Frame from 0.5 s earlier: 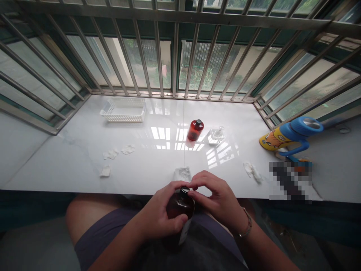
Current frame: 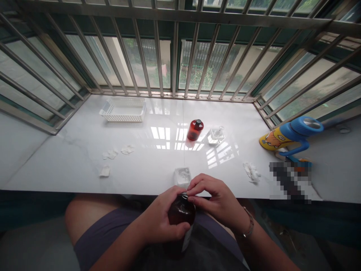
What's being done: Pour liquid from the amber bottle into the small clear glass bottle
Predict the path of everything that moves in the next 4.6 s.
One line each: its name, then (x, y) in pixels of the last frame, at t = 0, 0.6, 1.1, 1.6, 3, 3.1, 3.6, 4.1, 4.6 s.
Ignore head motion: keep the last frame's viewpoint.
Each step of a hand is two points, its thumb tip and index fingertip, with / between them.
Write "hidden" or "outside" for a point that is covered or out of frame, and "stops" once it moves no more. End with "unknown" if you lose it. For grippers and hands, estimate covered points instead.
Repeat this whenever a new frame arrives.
dark amber bottle: (181, 218) (182, 219) (182, 211) (182, 209) (180, 206) stops
left hand: (190, 228)/(190, 196) (192, 236)/(190, 195) (195, 230)/(187, 190) (193, 225)/(187, 189) (185, 213)/(185, 186) stops
right hand: (189, 200)/(188, 197) (191, 202)/(189, 196) (187, 205)/(187, 193) (184, 206)/(188, 190) (187, 207)/(185, 185) (186, 206)/(186, 185) (188, 204)/(187, 190) (191, 203)/(188, 188) (191, 204)/(186, 187)

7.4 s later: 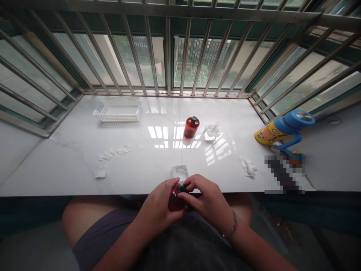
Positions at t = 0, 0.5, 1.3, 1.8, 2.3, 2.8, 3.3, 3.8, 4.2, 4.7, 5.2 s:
dark amber bottle: (176, 199) (175, 202) (176, 200) (175, 198) (177, 199) (176, 207) (174, 206) (174, 203) (173, 201) (174, 199) (172, 198)
black bottle cap: (183, 188) (183, 194) (182, 191) (181, 190) (183, 188) (183, 199) (183, 199) (182, 194) (181, 193) (181, 187) (194, 178)
left hand: (178, 207)/(178, 180) (182, 216)/(179, 183) (181, 210)/(179, 180) (180, 211)/(178, 181) (179, 207)/(181, 182) (182, 225)/(184, 187) (182, 226)/(183, 187) (183, 221)/(182, 185) (182, 217)/(180, 183) (182, 210)/(181, 183) (181, 210)/(177, 182)
right hand: (181, 195)/(191, 194) (186, 201)/(191, 202) (185, 198)/(189, 199) (186, 197)/(186, 193) (183, 193)/(187, 193) (188, 206)/(187, 202) (187, 206)/(184, 198) (183, 200)/(184, 191) (184, 198)/(183, 193) (180, 194)/(185, 189) (197, 178)/(196, 178)

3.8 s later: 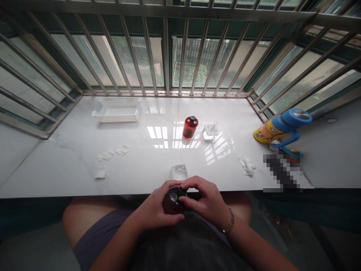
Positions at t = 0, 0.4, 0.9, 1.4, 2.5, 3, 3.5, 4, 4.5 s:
dark amber bottle: (173, 202) (173, 200) (173, 198) (171, 197) (155, 178) stops
black bottle cap: (181, 193) (180, 191) (180, 186) (193, 177) (225, 162) (225, 161) (223, 151) stops
left hand: (182, 219)/(181, 184) (182, 215)/(179, 182) (181, 209)/(180, 182) (180, 209)/(176, 181) (163, 182)/(154, 168) (164, 183)/(154, 171) stops
right hand: (182, 199)/(183, 189) (183, 197)/(182, 192) (179, 193)/(184, 188) (196, 177)/(195, 177) (225, 160)/(227, 158) (222, 164)/(225, 162) (223, 154)/(222, 151) (187, 183)/(192, 166) (172, 182)/(183, 161)

